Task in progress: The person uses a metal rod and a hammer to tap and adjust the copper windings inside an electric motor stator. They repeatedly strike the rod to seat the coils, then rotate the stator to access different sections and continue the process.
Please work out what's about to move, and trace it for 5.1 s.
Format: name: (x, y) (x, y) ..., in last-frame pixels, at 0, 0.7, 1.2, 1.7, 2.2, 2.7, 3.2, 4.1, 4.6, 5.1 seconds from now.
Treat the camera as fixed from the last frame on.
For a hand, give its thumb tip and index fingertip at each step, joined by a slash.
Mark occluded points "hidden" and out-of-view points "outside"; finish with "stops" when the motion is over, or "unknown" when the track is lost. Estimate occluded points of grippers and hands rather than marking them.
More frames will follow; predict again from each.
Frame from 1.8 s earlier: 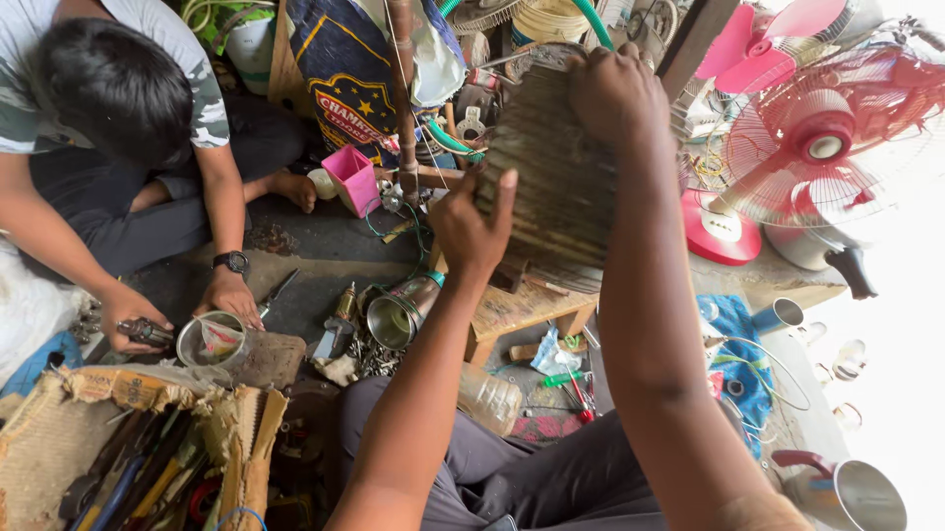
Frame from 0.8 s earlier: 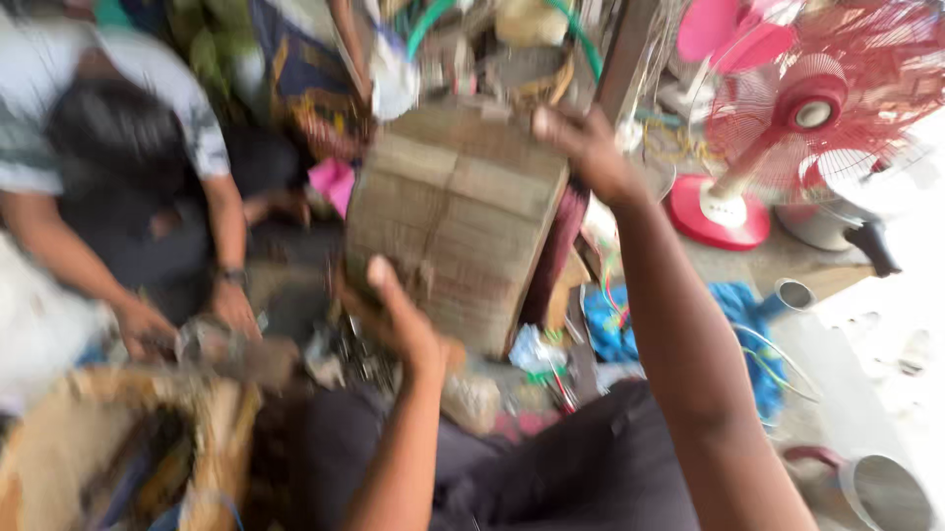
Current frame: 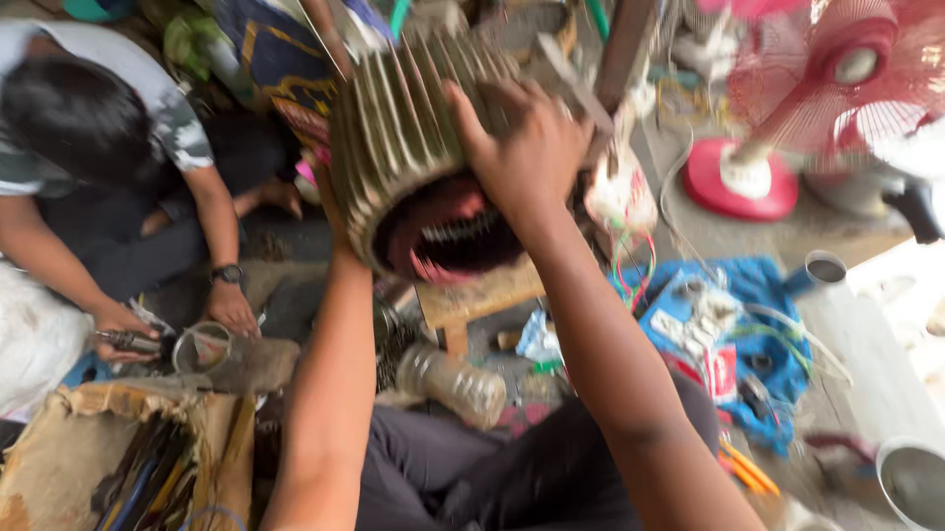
ribbed motor stator with copper windings: (440, 159) (450, 165) (449, 138) (422, 137) (434, 133) (425, 144) (470, 161) (475, 145) (484, 175) (483, 175)
left hand: (312, 172)/(349, 144) (337, 196)/(354, 168) (340, 158)/(375, 132) (275, 184)/(278, 154) (383, 87)/(342, 48) (383, 86)/(365, 49) (398, 88)/(406, 67) (382, 150)/(351, 105) (535, 203)/(444, 81) (511, 210)/(430, 104)
right hand: (449, 103)/(479, 90) (486, 88)/(479, 56) (446, 149)/(454, 92) (401, 152)/(395, 91) (581, 100)/(570, 99) (519, 166)/(533, 156) (581, 199)/(601, 189) (607, 151)/(596, 132) (603, 202)/(626, 168) (575, 307)/(596, 306)

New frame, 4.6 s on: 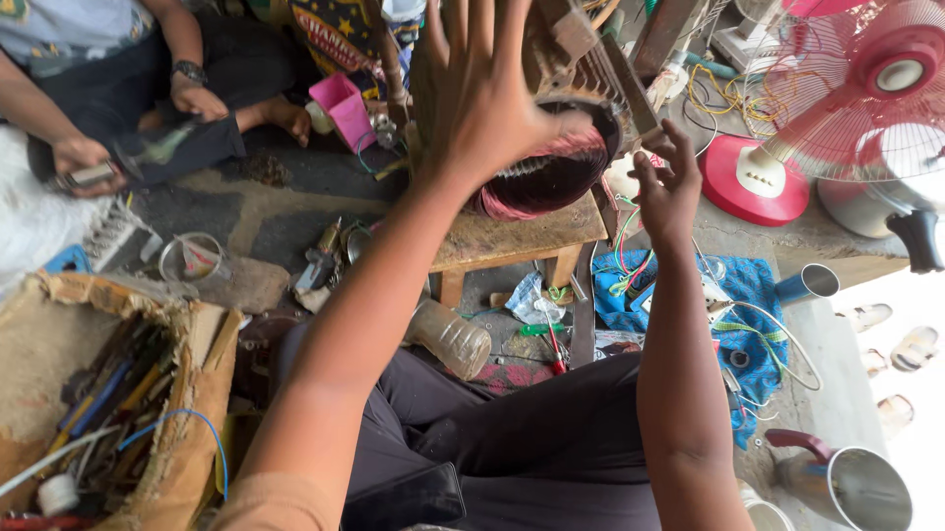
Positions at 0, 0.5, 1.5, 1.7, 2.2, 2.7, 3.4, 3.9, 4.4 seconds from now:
ribbed motor stator with copper windings: (532, 106) (533, 103) (507, 99) stops
long dark flat metal bar: (582, 316) (582, 316) (582, 316) (582, 316) (571, 301) (566, 306) (526, 384) (491, 314) (524, 269)
short shiny steel rod: (577, 289) (577, 289) hidden hidden (595, 248) (763, 171) (878, 261) (647, 249) (523, 230)
left hand: (587, 132)/outside (569, 130)/(507, 6) (466, 217)/(423, 184) (527, 290)/(509, 272) (592, 356)/(555, 311) (556, 329)/(544, 322) (462, 491)/(496, 413) (484, 418)/(491, 347) (528, 305)/(527, 271)
right hand: (638, 155)/(665, 124) (581, 270)/(601, 272) (570, 268)/(584, 259) (570, 264)/(585, 257) (593, 251)/(606, 257) (763, 223)/(746, 224) (795, 298)/(883, 271) (639, 274)/(660, 252) (554, 258)/(556, 227)

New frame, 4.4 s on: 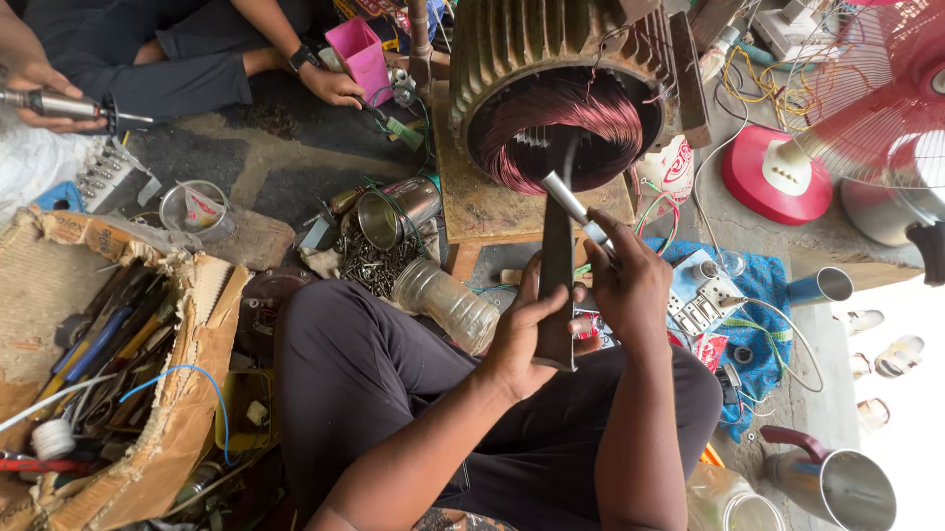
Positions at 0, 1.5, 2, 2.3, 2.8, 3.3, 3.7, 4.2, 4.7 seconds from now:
long dark flat metal bar: (557, 254) (559, 221) (552, 253) (554, 236) (547, 241) (552, 245) (549, 238) (539, 243) (537, 232)
short shiny steel rod: (577, 212) (572, 154) (584, 179) (581, 181) (595, 181) (595, 188) (678, 205) (654, 198) (558, 196)
left hand: (560, 292)/(558, 256) (550, 232)/(569, 249) (546, 280)/(560, 291) (551, 254)/(572, 268) (544, 256)/(562, 267) (552, 266)/(567, 279) (547, 258)/(562, 268) (533, 258)/(548, 269) (530, 244)/(544, 257)
right hand: (588, 246)/(594, 213) (585, 191)/(582, 183) (592, 208)/(602, 187) (592, 215)/(595, 184) (600, 224)/(600, 194) (605, 212)/(611, 188) (647, 230)/(666, 209) (633, 223)/(646, 199) (586, 227)/(581, 208)

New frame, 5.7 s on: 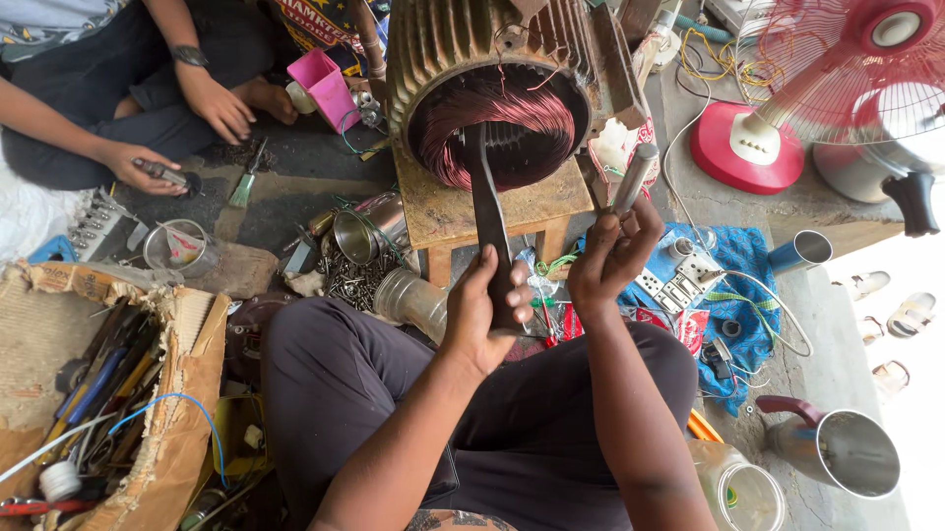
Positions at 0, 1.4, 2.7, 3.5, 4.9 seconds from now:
long dark flat metal bar: (490, 229) (483, 215) (485, 232) (485, 214) (483, 210)
short shiny steel rod: (631, 186) (496, 182) (528, 189) (503, 191) (598, 193)
left hand: (488, 249)/(499, 257) (484, 233)/(502, 233) (486, 259)/(497, 271) (485, 231)/(502, 234) (485, 225)/(490, 232)
right hand: (607, 221)/(622, 201) (510, 221)/(515, 196) (524, 221)/(530, 197) (528, 228)/(523, 212) (578, 220)/(569, 222)

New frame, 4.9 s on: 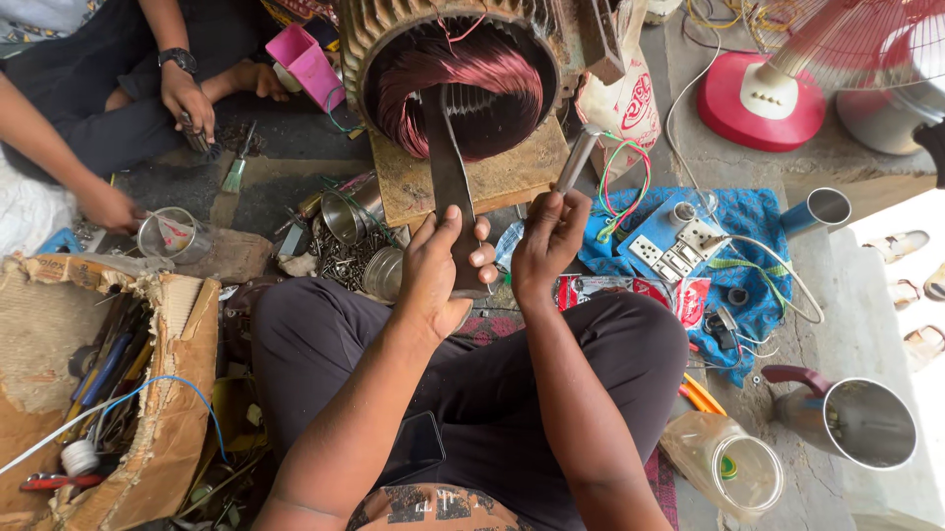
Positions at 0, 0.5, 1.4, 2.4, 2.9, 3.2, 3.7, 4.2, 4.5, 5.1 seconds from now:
long dark flat metal bar: (450, 192) (447, 193) (444, 216) (448, 176) (464, 206) (478, 207) (467, 200) (475, 198) (477, 204) (472, 195)
short shiny steel rod: (574, 165) (587, 161) (487, 161) (532, 149) (571, 151) (565, 162) (554, 163) (575, 164) (553, 165) (545, 118)
left hand: (453, 207)/(460, 214) (450, 210)/(459, 216) (445, 243)/(461, 253) (443, 178)/(454, 185) (464, 235)/(477, 246) (463, 225)/(486, 241) (473, 217)/(491, 241) (480, 218)/(498, 242) (477, 226)/(498, 262) (475, 219)/(492, 247)
right hand: (556, 196)/(547, 198) (557, 194)/(575, 174) (499, 198)/(500, 178) (526, 177)/(520, 183) (557, 190)/(548, 194) (556, 195)/(565, 189) (548, 193)/(560, 179) (563, 198)/(575, 187) (559, 196)/(582, 173) (559, 152)/(570, 153)

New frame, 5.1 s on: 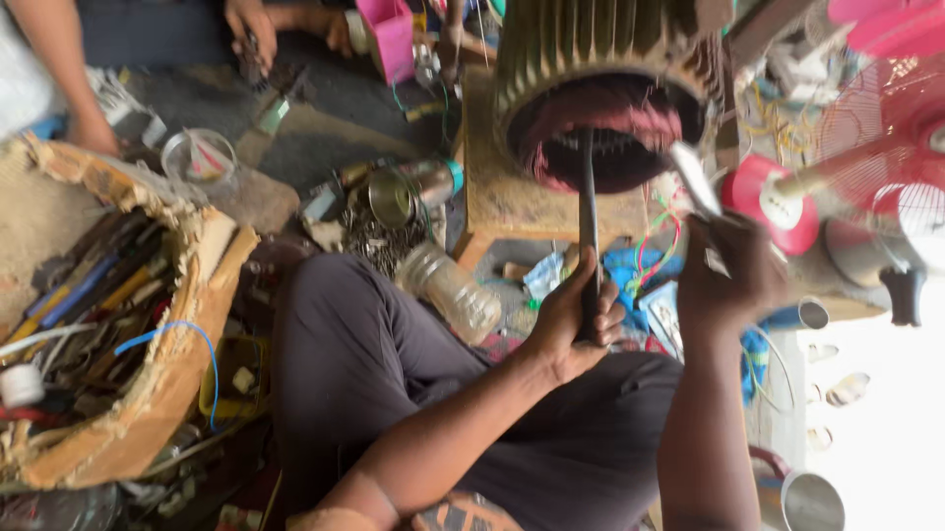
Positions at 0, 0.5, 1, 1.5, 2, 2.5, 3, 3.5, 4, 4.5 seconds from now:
short shiny steel rod: (698, 189) (711, 216) (738, 239) (771, 249) (764, 248) (742, 229) (637, 193) (610, 186) (614, 158) (644, 187)
left hand: (582, 256)/(593, 289) (595, 271)/(604, 301) (577, 259)/(589, 293) (585, 248)/(600, 273) (593, 250)/(607, 284) (587, 249)/(602, 275) (585, 243)/(605, 254) (590, 269)/(604, 300) (595, 263)/(612, 296) (597, 244)/(611, 268)
right hand: (698, 223)/(715, 229) (724, 235)/(731, 248) (740, 250)/(757, 253) (746, 262)/(757, 258) (734, 266)/(769, 258) (736, 248)/(757, 246) (657, 219)/(651, 205) (663, 231)/(653, 215) (652, 217)/(641, 192) (672, 219)/(670, 194)

